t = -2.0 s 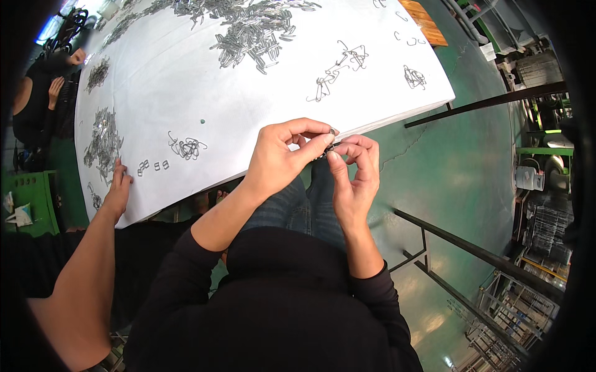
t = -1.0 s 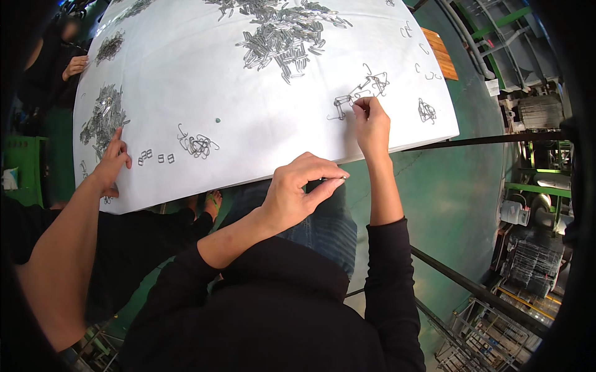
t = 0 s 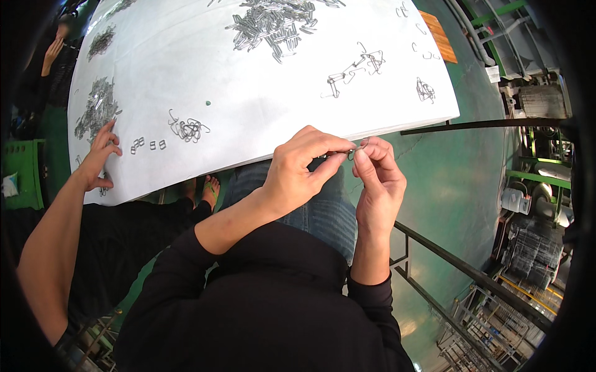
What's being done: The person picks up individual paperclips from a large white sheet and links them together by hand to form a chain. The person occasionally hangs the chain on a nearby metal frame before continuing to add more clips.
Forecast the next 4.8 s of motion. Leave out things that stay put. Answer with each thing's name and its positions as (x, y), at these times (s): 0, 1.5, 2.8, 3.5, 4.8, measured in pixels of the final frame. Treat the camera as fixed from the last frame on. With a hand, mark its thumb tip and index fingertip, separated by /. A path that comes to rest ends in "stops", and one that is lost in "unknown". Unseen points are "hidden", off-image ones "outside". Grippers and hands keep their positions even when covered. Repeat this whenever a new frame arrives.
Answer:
long chain of metal clips and hooks: (343, 154) (356, 155) (324, 163) (337, 164) (344, 171)
flat silver clip: hidden hidden (277, 57) (279, 58) (391, 174)
left hand: (341, 157)/(351, 145) (349, 156)/(351, 148) (338, 166)/(346, 154) (274, 55)/(277, 51) (362, 175)/(371, 168)
right hand: (359, 155)/(359, 153) (341, 169)/(348, 163) (369, 163)/(364, 161) (369, 173)/(374, 172) (361, 182)/(370, 177)

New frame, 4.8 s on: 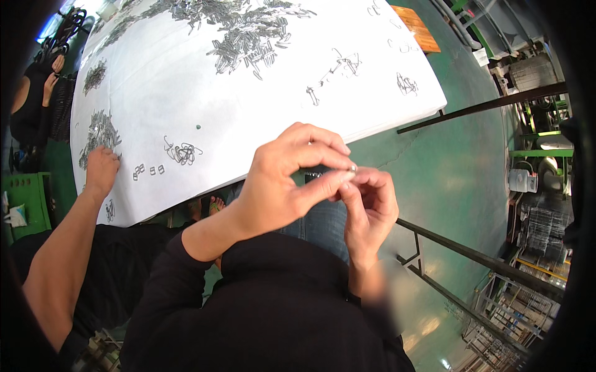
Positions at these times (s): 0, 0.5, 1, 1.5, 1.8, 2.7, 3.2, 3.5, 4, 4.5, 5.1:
long chain of metal clips and hooks: (321, 175) (364, 208) (361, 196) (342, 169) (370, 163) (431, 270) (455, 340) (467, 344) (487, 351) (487, 356) (485, 336)
C-shaped wire hook: hidden (344, 76) (357, 97) (387, 171) (401, 167) hidden hidden hidden hidden hidden hidden
flat silver clip: (352, 169) (353, 182) (355, 182) (371, 175) hidden hidden hidden hidden hidden hidden hidden
left hand: (339, 176)/(345, 168) (343, 201)/(354, 191) (347, 196)/(354, 186) (354, 180)/(360, 172) (371, 180)/(378, 164) (347, 120)/(371, 113) (344, 115)/(366, 110) (341, 113)/(363, 108) (336, 113)/(357, 107) (332, 113)/(352, 106) (329, 111)/(352, 105)
right hand: (342, 183)/(351, 177) (343, 78)/(345, 76) (358, 109)/(357, 108) (382, 180)/(384, 175) (398, 171)/(401, 167) unknown

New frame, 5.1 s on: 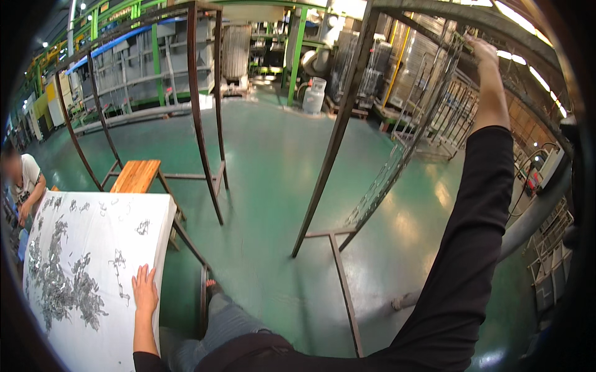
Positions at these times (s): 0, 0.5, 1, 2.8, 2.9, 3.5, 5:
short chain of metal clips and hooks: hidden hidden hidden (163, 236) (161, 239) (141, 262) (138, 270)
left hand: (151, 287)/(152, 270) (147, 284)/(149, 268) (145, 284)/(147, 269) (117, 326)/(111, 320) (112, 321)/(105, 315) (91, 304)/(85, 295) (121, 302)/(111, 288)
right hand: (460, 33)/(465, 36) (405, 194)/(406, 193) (365, 227)/(368, 226) (165, 221)/(164, 222) (162, 226)/(160, 226) (139, 253)/(138, 251) (137, 263)/(136, 261)

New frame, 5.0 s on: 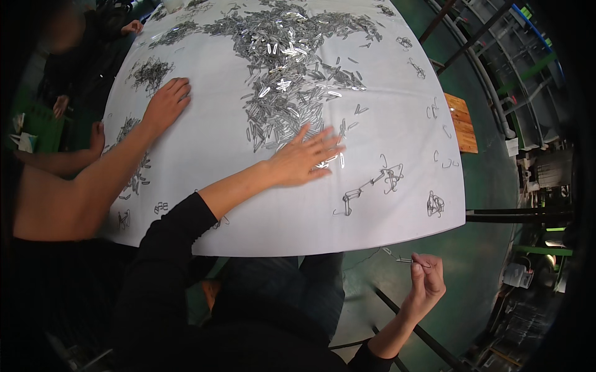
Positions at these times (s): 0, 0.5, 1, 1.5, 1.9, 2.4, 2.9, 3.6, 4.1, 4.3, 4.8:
short chain of metal clips and hooks: (402, 259) (385, 284) (380, 298) (378, 289) (366, 288) (360, 286) (353, 283) (341, 280) (332, 278) (332, 277) (339, 283)
small batch of silver clips: (321, 156) (317, 178) (310, 184) (291, 183) stops
C-shaped wire hook: hidden hidden hidden hidden hidden hidden hidden hidden (360, 195) (367, 228) (348, 283)
flat silver clip: hidden hidden hidden hidden hidden (351, 191) (356, 282) hidden hidden hidden hidden
left hand: (328, 172)/(340, 149) (335, 153)/(341, 130) (335, 167)/(350, 149) (333, 180)/(332, 176) (342, 179)/(342, 171) (350, 198)/(352, 191) (350, 280)/(361, 276) (334, 279)/(340, 278) (327, 280)/(334, 275) (328, 278)/(333, 270) (333, 282)/(338, 272)
right hand: (412, 262)/(414, 255) (394, 287)/(399, 281) (388, 303)/(394, 297) (383, 296)/(386, 289) (375, 291)/(378, 284) (355, 285)/(358, 281) (346, 282)/(353, 279) (356, 223)/(358, 218) (363, 192)/(360, 196) (366, 231)/(362, 232) (350, 284)/(350, 283)

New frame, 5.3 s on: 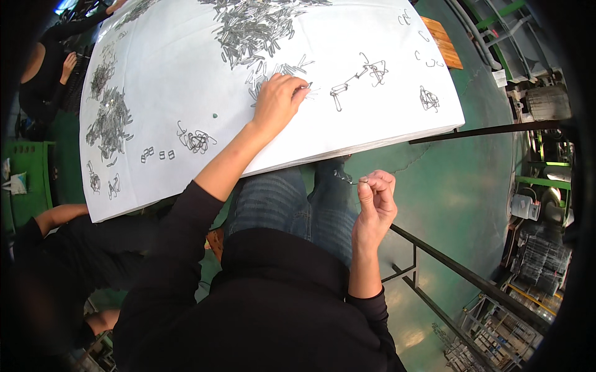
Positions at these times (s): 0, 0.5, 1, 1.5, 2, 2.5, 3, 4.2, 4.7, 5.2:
short chain of metal clips and hooks: (348, 179) (334, 183) (332, 179) (334, 176) (343, 168) (325, 176) (332, 180) (331, 176) (343, 176) (339, 174)
C-shaped wire hook: hidden hidden hidden hidden hidden hidden (362, 96) (366, 113) (358, 172) (357, 175)
left hand: (305, 93)/(305, 86) (298, 85)/(304, 79) (307, 81)/(310, 76) (342, 162)/(342, 156) (338, 172)/(339, 165) (331, 181)/(333, 174) (334, 184)/(336, 177) (337, 180)/(339, 172) (341, 179)/(344, 161) (314, 87)/(312, 82)
right hand: (357, 184)/(360, 183) (339, 184)/(343, 181) (335, 180)/(337, 176) (336, 177)/(341, 173) (358, 161)/(359, 156) (346, 98)/(351, 97) (362, 98)/(364, 98) (368, 116)/(363, 119) (358, 175)/(360, 174) (350, 178)/(354, 175)

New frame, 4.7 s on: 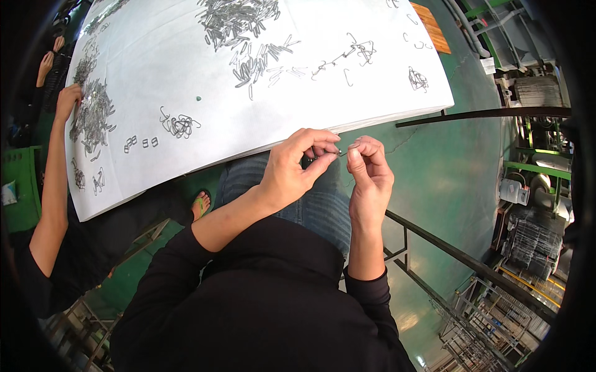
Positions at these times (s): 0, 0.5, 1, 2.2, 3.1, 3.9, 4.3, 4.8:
short chain of metal clips and hooks: (333, 154) (329, 152) (323, 154) (318, 158) (326, 156) (326, 159) (330, 151) (336, 145)
C-shaped wire hook: (346, 77) (346, 77) (346, 77) (349, 97) (351, 154) (340, 155) (337, 148) hidden
flat silver clip: hidden hidden (330, 116) (333, 158) hidden hidden hidden hidden
flat silver clip: hidden hidden hidden hidden hidden hidden (324, 106) (339, 139)
left hand: (331, 158)/(335, 139) (301, 68)/(298, 63) (326, 117)/(325, 113) (328, 163)/(331, 155) (323, 145)/(329, 130) (295, 73)/(299, 68) (322, 105)/(325, 99) (329, 143)/(334, 134)
right hand: (349, 153)/(351, 152) (341, 156)/(345, 154) (328, 155)/(333, 152) (348, 101)/(345, 106) (351, 158)/(352, 156) (335, 159)/(339, 159) (331, 155)/(338, 153) (335, 152)/(343, 148)

